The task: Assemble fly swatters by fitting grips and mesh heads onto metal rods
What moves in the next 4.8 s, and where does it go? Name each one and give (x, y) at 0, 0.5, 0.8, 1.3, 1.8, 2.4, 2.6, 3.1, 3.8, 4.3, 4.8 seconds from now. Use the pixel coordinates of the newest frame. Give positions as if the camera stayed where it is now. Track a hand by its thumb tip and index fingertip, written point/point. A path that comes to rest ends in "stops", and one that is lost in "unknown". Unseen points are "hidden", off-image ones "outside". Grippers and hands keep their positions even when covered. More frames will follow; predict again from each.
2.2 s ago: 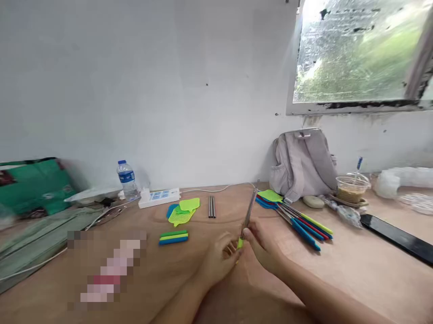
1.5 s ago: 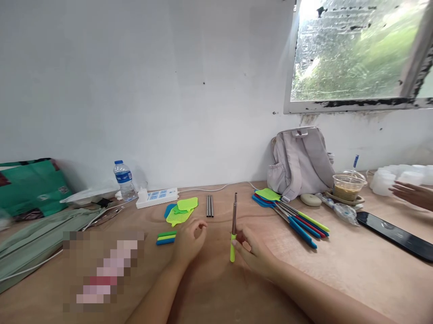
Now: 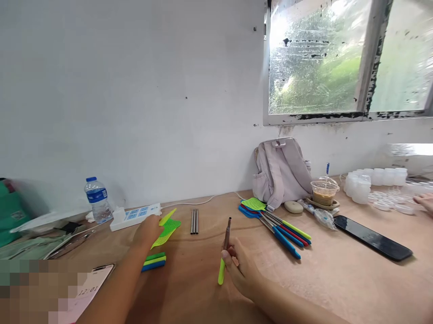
yellow mesh swatter head: (167, 217) (175, 174) (184, 190) (189, 190) (193, 187) (194, 188) (195, 188) (203, 189) (207, 193) (196, 193) (227, 195)
metal rod: (227, 236) (220, 237) (213, 235) (214, 234) (214, 232) (215, 234) (215, 235) (214, 237) (213, 238) (208, 236) (251, 212)
yellow handle grip: (221, 272) (218, 272) (215, 273) (216, 273) (215, 271) (215, 272) (215, 273) (214, 272) (216, 267) (215, 267) (263, 224)
left hand: (158, 227)/(161, 226) (171, 191)/(171, 191) (196, 200)/(195, 198) (205, 210)/(204, 203) (209, 205)/(207, 201) (209, 208)/(208, 202) (209, 210)/(208, 202) (209, 215)/(209, 203) (213, 219)/(213, 210) (202, 218)/(204, 215) (174, 231)/(180, 226)
right hand: (224, 253)/(222, 256) (217, 256)/(220, 262) (212, 256)/(215, 262) (214, 258)/(215, 261) (214, 259)/(213, 255) (214, 261)/(213, 256) (213, 262)/(212, 258) (212, 262)/(213, 263) (212, 267)/(218, 277) (213, 274)/(221, 269) (261, 223)/(263, 224)

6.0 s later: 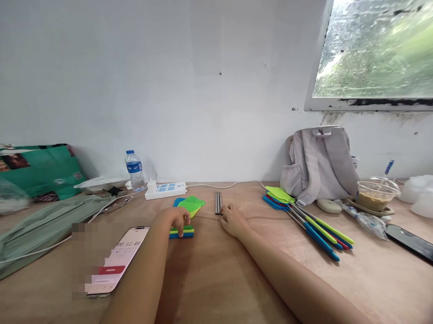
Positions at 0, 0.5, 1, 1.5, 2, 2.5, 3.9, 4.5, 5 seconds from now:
green mesh swatter head: (192, 204) (192, 204) (192, 204) (192, 204) (192, 204) (192, 204) (194, 206) (189, 204) (191, 174)
metal rod: (221, 202) (222, 201) (232, 203) (248, 205) (294, 209) (300, 209) (292, 217) (274, 217) (276, 212)
green handle grip: (187, 228) (187, 224) (189, 212) (194, 196) (250, 223) (266, 240) (271, 244) stops
left hand: (181, 239)/(187, 227) (182, 233)/(188, 226) (184, 223)/(191, 218) (196, 201)/(195, 198) (247, 224)/(235, 220) (261, 243)/(251, 238) (183, 215)/(185, 212) (178, 213)/(183, 200) (193, 186)/(186, 179)
right hand: (223, 218)/(221, 212) (222, 216)/(221, 213) (238, 211)/(239, 211) (249, 219)/(249, 226) (269, 217)/(269, 216) (265, 226)/(262, 223) (259, 229)/(253, 227) (248, 231)/(246, 243) (248, 227)/(247, 241)

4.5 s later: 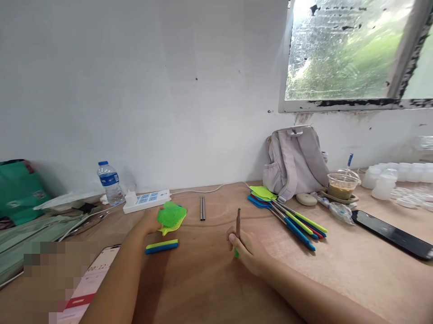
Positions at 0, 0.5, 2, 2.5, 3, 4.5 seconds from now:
green mesh swatter head: (172, 214) (172, 183) (224, 175) (227, 177) (239, 182) (190, 247)
metal rod: (238, 224) (238, 219) (231, 219) (232, 220) (238, 224) (230, 246)
green handle grip: (237, 252) (237, 252) hidden (236, 237) (238, 245) (257, 247)
left hand: (161, 226)/(166, 211) (174, 196)/(167, 189) (236, 199)/(228, 192) (239, 203)/(232, 194) (248, 207)/(244, 202) (191, 240)/(189, 235)
right hand: (230, 236)/(230, 248) (230, 232)/(231, 246) (227, 231)/(221, 229) (227, 233)/(223, 237) (231, 234)/(231, 243) (254, 252)/(249, 250)

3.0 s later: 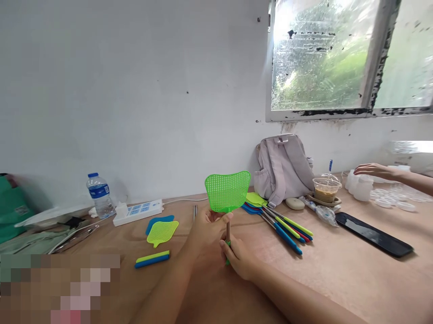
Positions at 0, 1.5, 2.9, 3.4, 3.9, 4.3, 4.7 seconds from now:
green mesh swatter head: (227, 191) (181, 257) (235, 198) (245, 201) (243, 202) (233, 209) (233, 209)
metal rod: (228, 231) (220, 254) (256, 212) (260, 216) (258, 218) (251, 221) (251, 221)
green handle grip: (228, 253) (241, 252) hidden hidden hidden (264, 239) (264, 239)
left hand: (235, 215)/(231, 210) (182, 250)/(180, 245) (151, 238)/(154, 240) (158, 243)/(161, 245) (163, 247)/(165, 249) (162, 247)/(164, 250) (157, 248)/(162, 249)
right hand: (221, 242)/(221, 251) (243, 258)/(240, 257) (265, 221)/(263, 223) (273, 232)/(264, 224) (268, 232)/(263, 227) (270, 225)/(268, 221) (276, 223)/(272, 219)

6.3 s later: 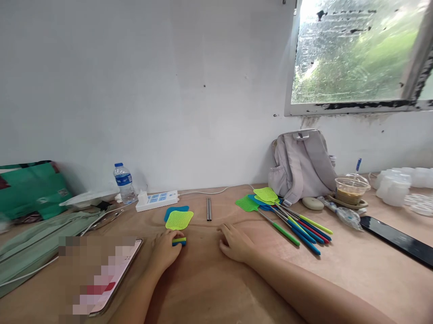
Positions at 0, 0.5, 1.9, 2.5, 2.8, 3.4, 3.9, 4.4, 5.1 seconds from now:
metal rod: (210, 209) (210, 209) (226, 241) (269, 229) (275, 223) (266, 220) (249, 223) (246, 228) (251, 227)
yellow handle grip: (179, 240) (179, 240) (180, 238) (213, 249) (239, 255) (251, 251) (248, 259) stops
yellow mesh swatter head: (179, 220) (179, 220) (179, 220) (179, 220) (179, 220) (179, 220) (179, 217) (181, 219) (187, 212)
left hand: (176, 245)/(183, 239) (175, 243)/(181, 238) (182, 239)/(185, 242) (207, 243)/(211, 234) (238, 250)/(238, 246) (254, 256)/(255, 254) (191, 224)/(193, 222) (176, 225)/(171, 227) (179, 221)/(175, 217)
right hand: (223, 242)/(218, 232) (211, 225)/(210, 218) (245, 248)/(243, 253) (253, 235)/(250, 229) (257, 230)/(253, 228) (251, 240)/(248, 242) (244, 244)/(238, 246) (243, 249)/(235, 250) (247, 244)/(237, 251)

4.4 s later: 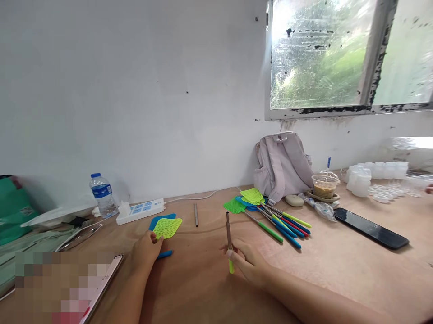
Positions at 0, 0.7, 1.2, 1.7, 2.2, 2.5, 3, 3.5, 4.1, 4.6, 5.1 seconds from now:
metal rod: (229, 230) (233, 228) (233, 232) (228, 226) (227, 225) (228, 226) (227, 230) (227, 230) (226, 229) (226, 232) (220, 227)
yellow handle grip: (231, 264) (231, 262) (231, 264) (230, 261) (230, 261) (230, 262) (231, 262) (230, 263) (230, 262) (230, 262) (227, 254)
yellow mesh swatter head: (167, 228) (174, 220) (163, 209) (163, 208) (204, 182) (208, 185) (215, 185) (211, 183) (218, 183) (220, 187) (205, 186)
left hand: (162, 236)/(156, 238) (165, 231)/(160, 227) (171, 226)/(162, 224) (184, 221)/(177, 216) (220, 197)/(217, 196) (223, 200)/(221, 197) (232, 207)/(229, 202) (230, 207)/(227, 202) (231, 210)/(229, 199) (233, 216)/(230, 201) (220, 211)/(218, 200)
right hand: (228, 252)/(221, 254) (232, 246)/(223, 254) (229, 249)/(222, 240) (227, 243)/(224, 249) (227, 246)/(225, 247) (228, 245)/(226, 247) (227, 248)/(224, 248) (226, 247)/(222, 246) (225, 246)/(220, 242) (225, 248)/(221, 245) (223, 257)/(229, 260)

